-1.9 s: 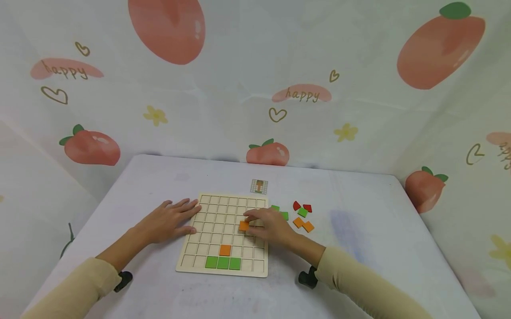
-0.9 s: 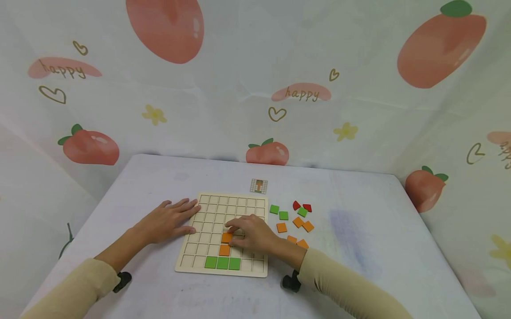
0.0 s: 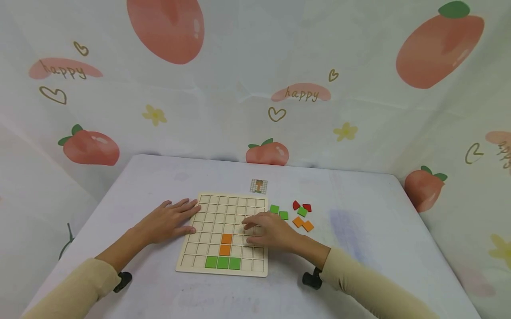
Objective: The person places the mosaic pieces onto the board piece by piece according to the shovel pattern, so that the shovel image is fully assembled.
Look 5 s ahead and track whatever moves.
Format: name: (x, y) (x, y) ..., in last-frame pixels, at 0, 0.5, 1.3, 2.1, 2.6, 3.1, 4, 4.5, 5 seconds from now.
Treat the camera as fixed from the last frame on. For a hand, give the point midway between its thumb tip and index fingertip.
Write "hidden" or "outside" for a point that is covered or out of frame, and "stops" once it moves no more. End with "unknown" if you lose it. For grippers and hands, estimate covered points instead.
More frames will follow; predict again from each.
orange square tile: (302, 244) (302, 244) (303, 245) (294, 230) (264, 220) (241, 224) (228, 228) stops
right hand: (242, 234) (285, 232) (301, 244) (292, 230) (262, 220) (237, 223) (223, 228) (223, 228) (240, 225)

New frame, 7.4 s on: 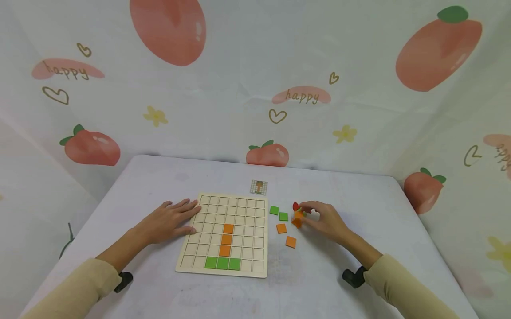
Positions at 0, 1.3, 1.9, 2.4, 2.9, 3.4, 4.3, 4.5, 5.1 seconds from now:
orange square tile: (299, 215) (237, 215) (231, 219) stops
orange square tile: (291, 242) (291, 242) (291, 242) (291, 242) (291, 242) (291, 242) (290, 240) (289, 239) (263, 223)
right hand: (298, 215) (234, 215) (227, 219) (226, 219) (247, 217) (282, 227) (289, 240) (288, 239) (263, 222)

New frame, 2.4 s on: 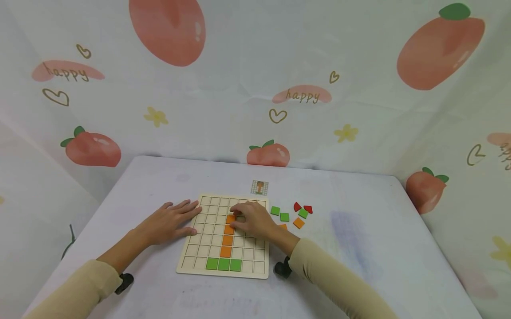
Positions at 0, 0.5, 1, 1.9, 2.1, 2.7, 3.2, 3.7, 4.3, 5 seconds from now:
orange square tile: (292, 242) (292, 242) (292, 242) (291, 241) (290, 240) (264, 223) (244, 221) stops
right hand: (226, 220) (247, 217) (283, 228) (290, 240) (289, 240) (263, 223) (241, 220) (238, 219) (242, 218) (289, 218)

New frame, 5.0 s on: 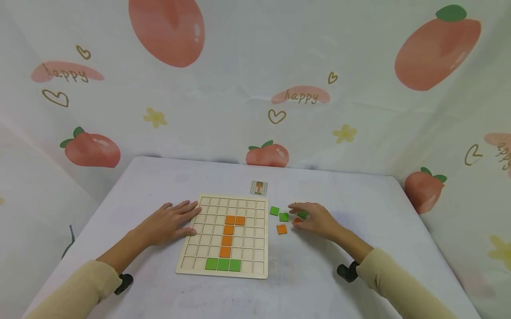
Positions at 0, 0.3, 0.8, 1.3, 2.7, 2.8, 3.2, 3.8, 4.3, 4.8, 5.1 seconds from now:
orange square tile: (298, 223) (298, 223) (298, 223) (295, 219) (241, 211) (238, 210) (235, 210) stops
right hand: (288, 218) (297, 220) (296, 220) (294, 218) (238, 210) (235, 210) (231, 210) (229, 210) (229, 210) (255, 219) (272, 226)

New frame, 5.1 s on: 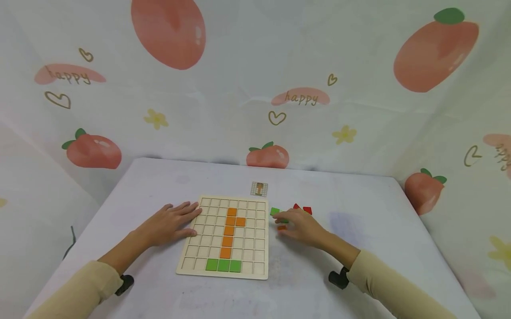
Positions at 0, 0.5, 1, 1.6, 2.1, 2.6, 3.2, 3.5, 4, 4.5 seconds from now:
orange square tile: (282, 229) (283, 230) (279, 231) (256, 218) (232, 216) (225, 216) (222, 219) stops
right hand: (273, 227) (281, 230) (276, 230) (252, 217) (228, 216) (220, 216) (215, 219) stops

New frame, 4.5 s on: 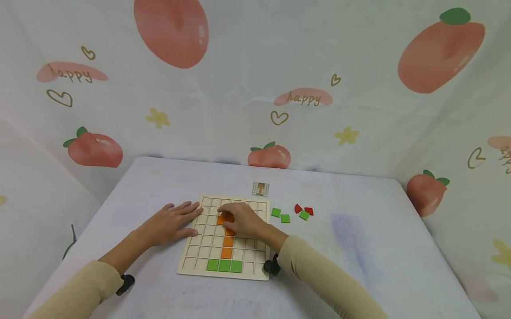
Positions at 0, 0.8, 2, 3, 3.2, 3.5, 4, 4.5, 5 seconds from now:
green square tile: (304, 215) hidden (303, 218) (298, 217) (291, 212) (275, 209) (251, 212) (243, 213) (243, 212)
right hand: (216, 219) (272, 214) (303, 218) (298, 216) (291, 212) (274, 208) (249, 211) (239, 212) (239, 212)

